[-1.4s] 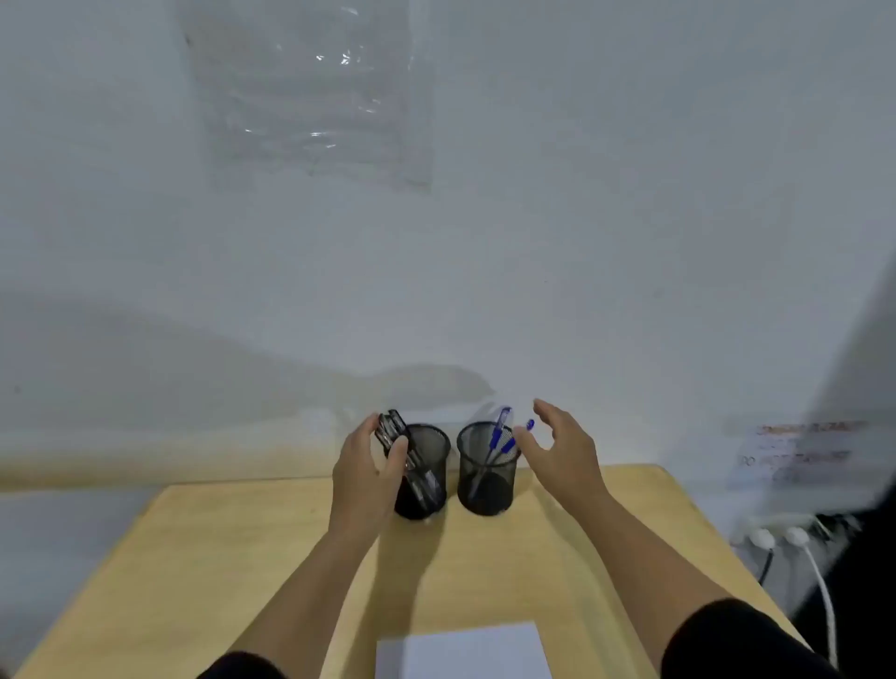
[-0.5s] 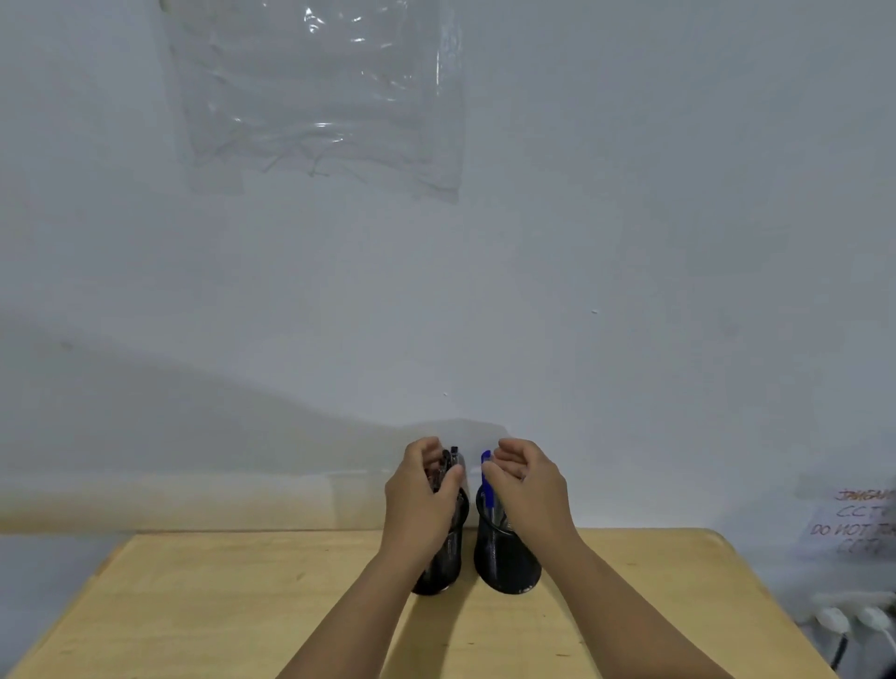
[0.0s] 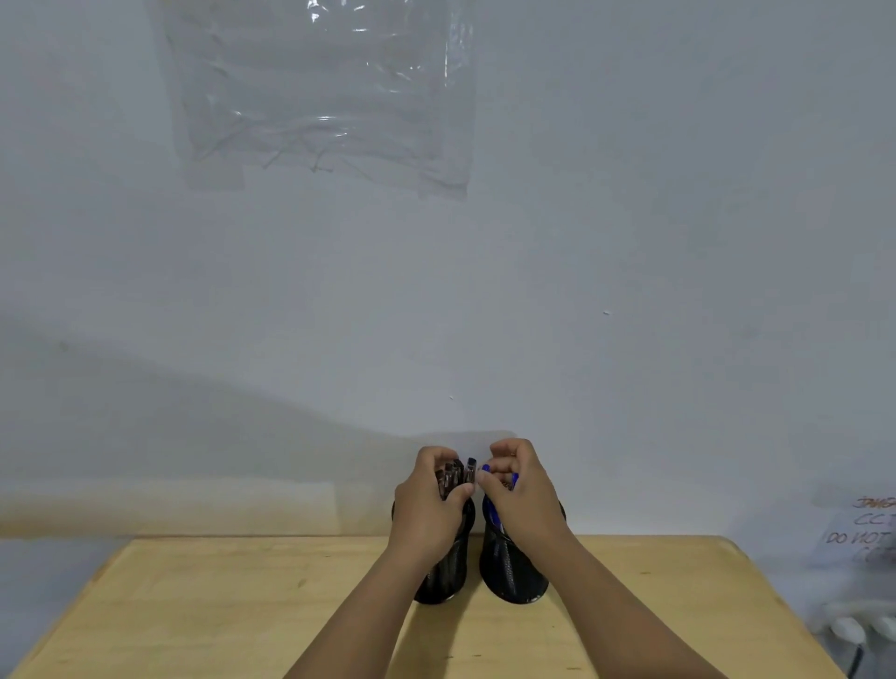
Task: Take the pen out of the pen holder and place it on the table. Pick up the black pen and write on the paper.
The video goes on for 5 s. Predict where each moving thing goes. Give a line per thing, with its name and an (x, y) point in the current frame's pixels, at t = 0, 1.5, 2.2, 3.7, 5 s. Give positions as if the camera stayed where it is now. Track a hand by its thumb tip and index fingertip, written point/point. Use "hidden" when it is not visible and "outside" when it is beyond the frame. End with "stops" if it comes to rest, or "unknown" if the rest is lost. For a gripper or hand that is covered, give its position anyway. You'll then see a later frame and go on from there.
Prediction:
black pen: (452, 487) outside outside outside outside
black pen: (455, 484) outside outside stops
black pen: (459, 482) (382, 671) (397, 663) stops
black pen: (466, 480) (387, 660) (416, 650) stops
pair of blue pens: (498, 500) (527, 655) (510, 650) stops
left hand: (471, 478)/(456, 451) (339, 633)/(325, 600) outside outside outside
right hand: (480, 468)/(489, 446) (573, 599)/(568, 584) outside outside outside

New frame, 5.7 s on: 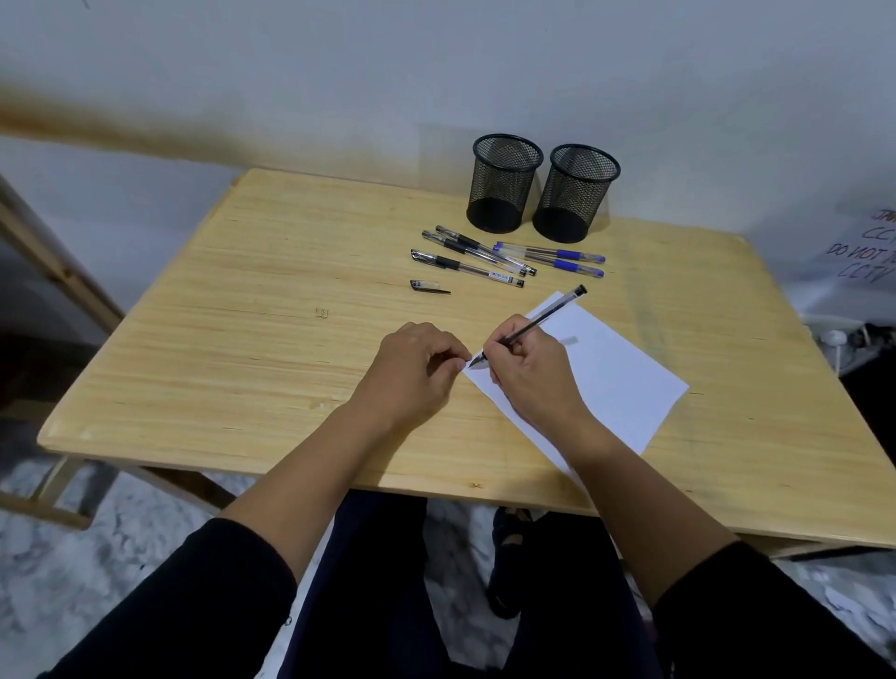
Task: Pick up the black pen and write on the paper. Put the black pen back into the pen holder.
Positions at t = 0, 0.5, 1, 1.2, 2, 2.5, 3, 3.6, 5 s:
black pen: (529, 325) (528, 327) (529, 326) (531, 326) (561, 320) (565, 284) (565, 268) (537, 297) outside
black pen cap: (428, 287) (428, 287) (428, 287) (428, 287) (428, 287) (438, 284) (478, 275) (459, 286) hidden
left hand: (458, 356)/(470, 355) (460, 358)/(471, 357) (461, 359)/(470, 357) (461, 359)/(470, 358) (458, 337)/(464, 333) (436, 287)/(439, 282) (487, 281)/(497, 270) (463, 288)/(479, 281) (895, 401)/(857, 355)
right hand: (491, 347)/(487, 353) (490, 347)/(487, 352) (493, 346)/(489, 351) (494, 346)/(491, 351) (519, 327)/(512, 332) (533, 280)/(529, 285) (531, 265)/(530, 271) (519, 295)/(516, 293) outside

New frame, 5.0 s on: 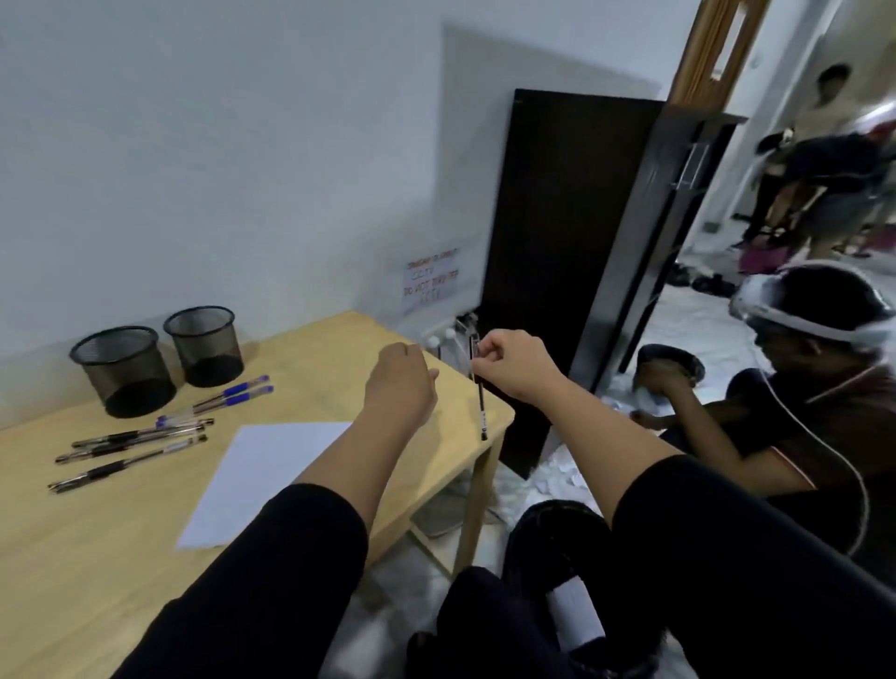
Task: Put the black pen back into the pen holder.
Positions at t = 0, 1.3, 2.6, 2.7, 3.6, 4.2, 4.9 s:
black pen: (126, 463) (126, 463) (129, 460) (129, 463) (214, 359) (236, 404) (217, 459)
black pen cap: hidden hidden hidden hidden (20, 492) (134, 493) (135, 499)
left hand: (432, 365)/(411, 353) (473, 370)/(454, 363) (86, 471)/(82, 475) (84, 474)/(82, 475) (23, 498)/(33, 493) (130, 496)/(127, 477) (172, 539)/(181, 532)
right hand: (476, 364)/(482, 364) (513, 384)/(509, 367) (133, 463)/(120, 450) (132, 460)/(125, 454) (169, 374)/(182, 380) (194, 429)/(189, 434) (191, 502)/(191, 512)

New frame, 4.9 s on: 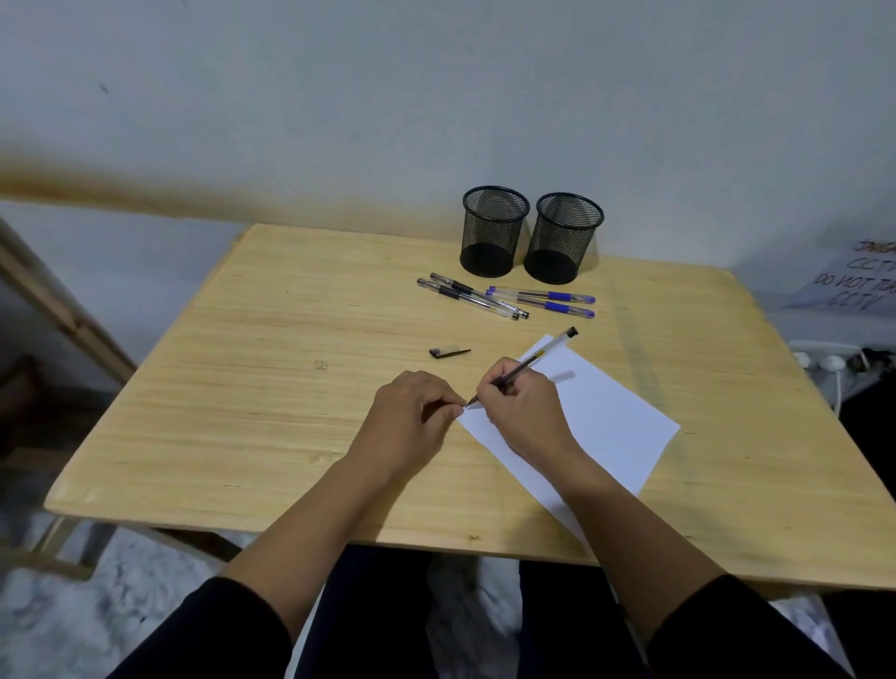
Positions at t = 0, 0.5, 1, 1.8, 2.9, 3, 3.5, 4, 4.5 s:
black pen: (522, 365) (513, 374) (513, 373) (518, 371) (595, 358) (596, 357) (563, 341) (545, 337) (475, 338)
black pen cap: (449, 351) (449, 351) (449, 351) (449, 351) (449, 351) (449, 353) (460, 345) (472, 342) (427, 324)
left hand: (457, 407)/(464, 406) (456, 405)/(466, 402) (456, 406)/(466, 402) (455, 405)/(463, 400) (445, 357)/(440, 328) (450, 354)/(448, 326) (467, 348)/(469, 334) (485, 350)/(486, 341) (434, 332)/(441, 323)
right hand: (483, 387)/(479, 396) (474, 398)/(474, 408) (476, 396)/(475, 403) (481, 392)/(480, 400) (548, 350)/(542, 353) (551, 351)/(547, 354) (530, 335)/(525, 335) (514, 332)/(521, 339) (512, 340)/(499, 339)

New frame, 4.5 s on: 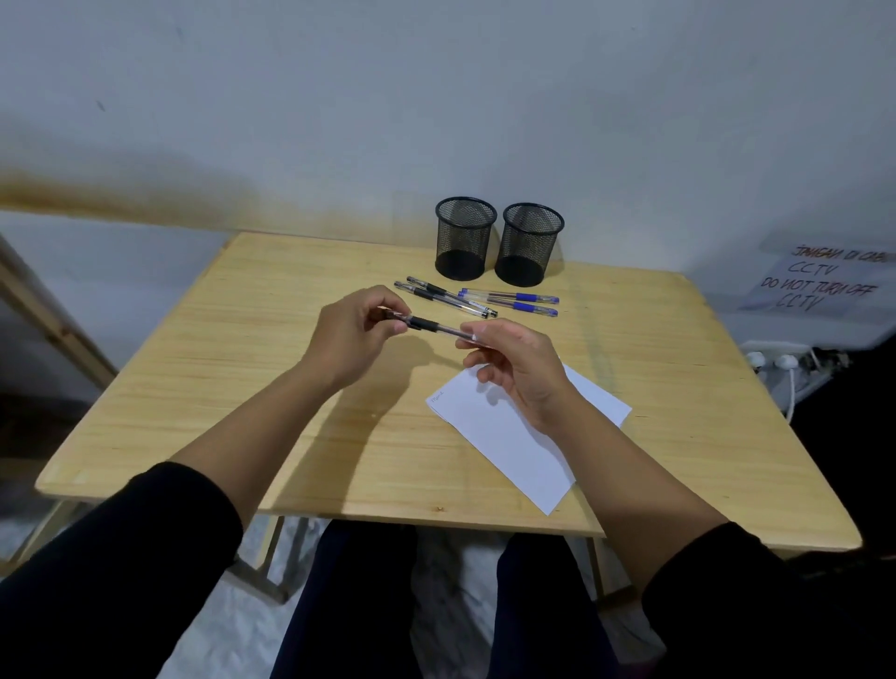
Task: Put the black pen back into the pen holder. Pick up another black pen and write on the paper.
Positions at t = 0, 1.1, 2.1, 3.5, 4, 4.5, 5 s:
black pen: (440, 328) (484, 182) (455, 223) stops
black pen: (441, 298) (441, 298) (440, 299) (614, 249) (536, 319) (492, 347) (486, 354)
black pen cap: (396, 315) (491, 140) hidden hidden hidden hidden hidden
black pen cap: hidden hidden hidden (338, 310) (413, 339) stops
left hand: (404, 324)/(410, 315) (471, 217)/(437, 195) (411, 295)/(416, 286) (332, 302)/(346, 307) (421, 342)/(423, 328) (431, 390)/(434, 388) (433, 396)/(436, 393)
right hand: (473, 328)/(460, 327) (482, 172)/(486, 170) (449, 300)/(449, 296) (572, 240)/(577, 254) (496, 320)/(491, 321) (463, 366)/(460, 376) (458, 374)/(456, 383)

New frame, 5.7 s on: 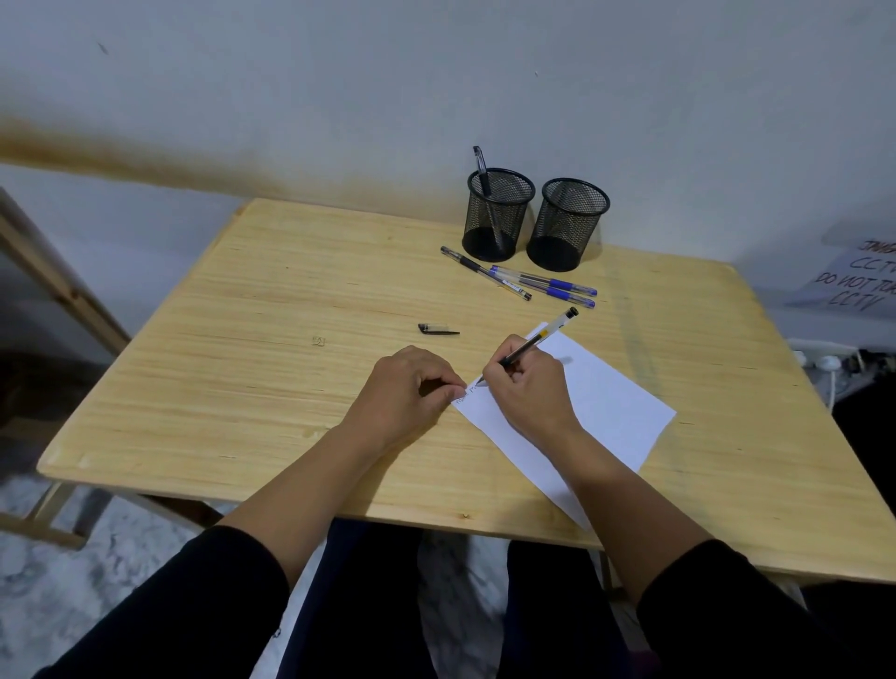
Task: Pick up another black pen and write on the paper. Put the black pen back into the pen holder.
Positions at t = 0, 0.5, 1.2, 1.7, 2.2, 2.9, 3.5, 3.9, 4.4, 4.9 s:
black pen: (525, 347) (526, 347) (530, 345) (565, 338) (548, 310) (563, 317) (502, 311) (522, 286) (543, 136) (516, 171)
black pen cap: (438, 329) (438, 329) (438, 329) (438, 329) (462, 318) (488, 330) (441, 304) (489, 234) (547, 89) (520, 133)
left hand: (460, 389)/(464, 386) (459, 390)/(464, 386) (461, 389)/(465, 385) (445, 344)/(445, 332) (459, 321)/(464, 314) (489, 333)/(497, 328) (451, 307)/(462, 304) (490, 244)/(494, 202) (504, 179)/(487, 155) (511, 191)/(486, 173)
right hand: (491, 365)/(489, 374) (491, 364)/(489, 374) (495, 363)/(495, 372) (519, 344)/(514, 346) (515, 313)/(516, 317) (518, 319)/(522, 325) (537, 313)/(526, 319) (515, 286)/(509, 283) (541, 133)/(540, 132) (522, 164)/(521, 157)

